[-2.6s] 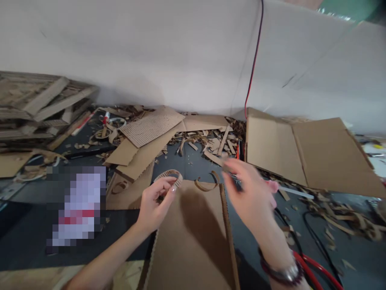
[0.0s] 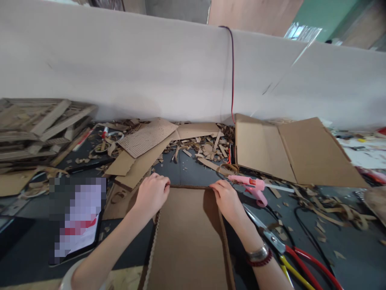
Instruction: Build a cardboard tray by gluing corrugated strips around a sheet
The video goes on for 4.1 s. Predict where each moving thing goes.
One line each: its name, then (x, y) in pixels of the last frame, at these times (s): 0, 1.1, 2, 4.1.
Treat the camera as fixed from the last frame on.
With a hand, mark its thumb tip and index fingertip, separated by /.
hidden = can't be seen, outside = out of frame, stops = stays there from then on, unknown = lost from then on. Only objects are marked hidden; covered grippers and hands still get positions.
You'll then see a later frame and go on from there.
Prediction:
corrugated cardboard strip: (188, 187) (189, 184) (180, 177) (164, 175)
cardboard tray base sheet: (188, 240) (188, 240) (188, 240) (204, 237)
pink hot glue gun: (253, 185) (253, 185) (253, 185) (271, 143)
left hand: (165, 185)/(169, 188) (167, 185)/(170, 186) (166, 184)/(168, 184) (184, 278)/(187, 224)
right hand: (217, 187)/(207, 187) (217, 188)/(209, 185) (225, 200)/(222, 195) (243, 167)/(253, 162)

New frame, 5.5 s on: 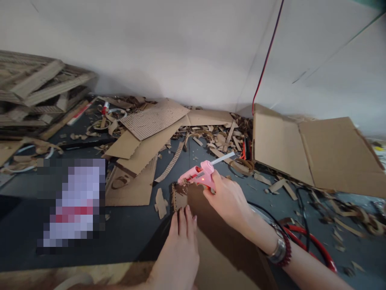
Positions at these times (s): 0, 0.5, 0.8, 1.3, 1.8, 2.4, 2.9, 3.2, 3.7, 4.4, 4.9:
pink hot glue gun: (201, 174) (201, 175) (204, 175) (209, 175) (214, 175) (220, 175) (220, 174) (221, 174) (225, 176) (231, 175) (237, 175)
left hand: (202, 283)/(196, 219) (200, 277)/(197, 220) (200, 277)/(197, 220) (201, 269)/(197, 220) (201, 270)/(196, 221) (202, 268)/(196, 221) (198, 240)/(196, 220) (199, 243)/(196, 220) (201, 269)/(197, 220) (200, 279)/(198, 221) (201, 279)/(198, 220)
right hand: (212, 186)/(209, 179) (213, 187)/(211, 181) (215, 187)/(213, 181) (220, 187)/(218, 182) (224, 187)/(222, 183) (230, 187)/(227, 183) (221, 186)/(226, 180) (226, 187)/(226, 182) (231, 187)/(231, 182) (238, 188)/(238, 182) (244, 188)/(243, 183)

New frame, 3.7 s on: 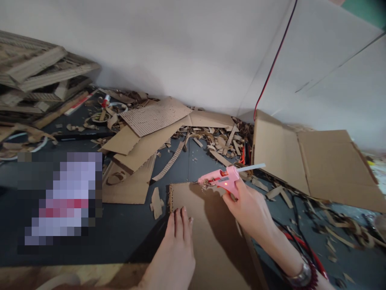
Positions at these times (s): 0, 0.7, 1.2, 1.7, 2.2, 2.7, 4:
pink hot glue gun: (224, 179) (232, 179) (239, 179) (244, 180) (250, 180) (250, 183) (250, 178)
left hand: (194, 275)/(193, 223) (193, 285)/(194, 224) (194, 285)/(194, 223) (193, 286)/(193, 223) (195, 284)/(193, 224) outside/(194, 223) (193, 289)/(194, 223)
right hand: (230, 191)/(229, 186) (237, 192)/(236, 186) (242, 193)/(241, 188) (246, 193)/(246, 188) (254, 192)/(253, 188) (258, 194)/(255, 189) (254, 189)/(256, 186)

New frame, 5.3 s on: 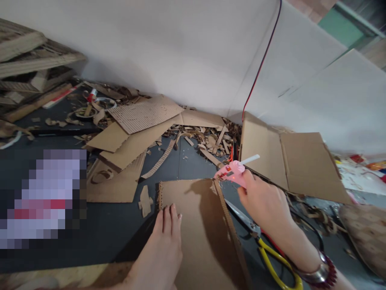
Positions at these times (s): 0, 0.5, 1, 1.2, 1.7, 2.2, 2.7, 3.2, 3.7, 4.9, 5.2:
corrugated cardboard strip: (161, 161) (161, 161) (161, 161) (161, 161) (169, 156) (200, 186) (190, 180) stops
pink hot glue gun: (233, 172) (264, 177) (261, 188) (256, 185) stops
left hand: (180, 287)/(182, 221) outside/(181, 220) (173, 218)/(165, 213) (154, 167)/(150, 162) (151, 164)/(151, 159) (176, 179)/(177, 179) (175, 179)/(177, 180) (169, 176)/(172, 175) (170, 177)/(173, 175) (170, 179)/(170, 178) (170, 179)/(170, 180)
right hand: (246, 186)/(244, 182) (259, 185)/(268, 193) (251, 195)/(254, 198) (269, 206)/(265, 194) (264, 187)/(251, 182) (217, 177)/(211, 172) (197, 198)/(200, 180) (213, 188)/(209, 188) (219, 181)/(211, 181) stops

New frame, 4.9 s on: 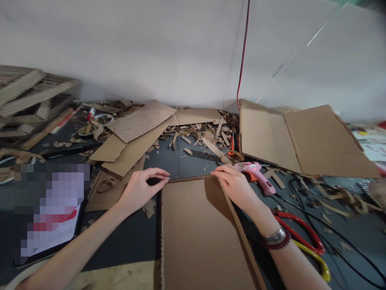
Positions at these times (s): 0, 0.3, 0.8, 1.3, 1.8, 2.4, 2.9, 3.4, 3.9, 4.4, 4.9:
left hand: (168, 180)/(169, 179) (168, 180)/(168, 181) (168, 181)/(169, 179) (167, 181)/(169, 181) (167, 180)/(168, 182) (172, 186)/(175, 176) (187, 216)/(187, 184) (187, 215)/(187, 186) (187, 213)/(187, 188) stops
right hand: (219, 174)/(209, 176) (219, 174)/(208, 176) (219, 174)/(208, 177) (217, 175)/(208, 178) (217, 175)/(208, 180) (210, 178)/(204, 170) (197, 193)/(191, 177) stops

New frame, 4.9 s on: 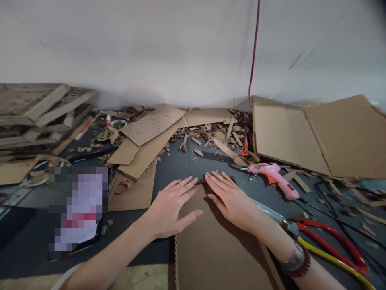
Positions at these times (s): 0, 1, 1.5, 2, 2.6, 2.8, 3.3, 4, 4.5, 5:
corrugated cardboard strip: (201, 181) (208, 180) (209, 180) (207, 182) (191, 182) (189, 183) (188, 183) (189, 183) (189, 183) (207, 180)
left hand: (201, 214)/(199, 190) (198, 211)/(199, 188) (192, 206)/(199, 189) (194, 199)/(198, 190) (231, 178)/(228, 181) (231, 177)/(228, 180) (230, 176)/(228, 179) (229, 174)/(228, 180) (229, 175)/(228, 181) (202, 163)/(201, 162)
right hand: (210, 194)/(203, 178) (233, 175)/(226, 176) (234, 177)/(225, 178) (235, 179)/(225, 177) (275, 176)/(279, 177) (275, 174)/(276, 176) (246, 179)/(246, 175) (237, 186)/(230, 176) (237, 187)/(230, 177) (239, 185)/(236, 173)

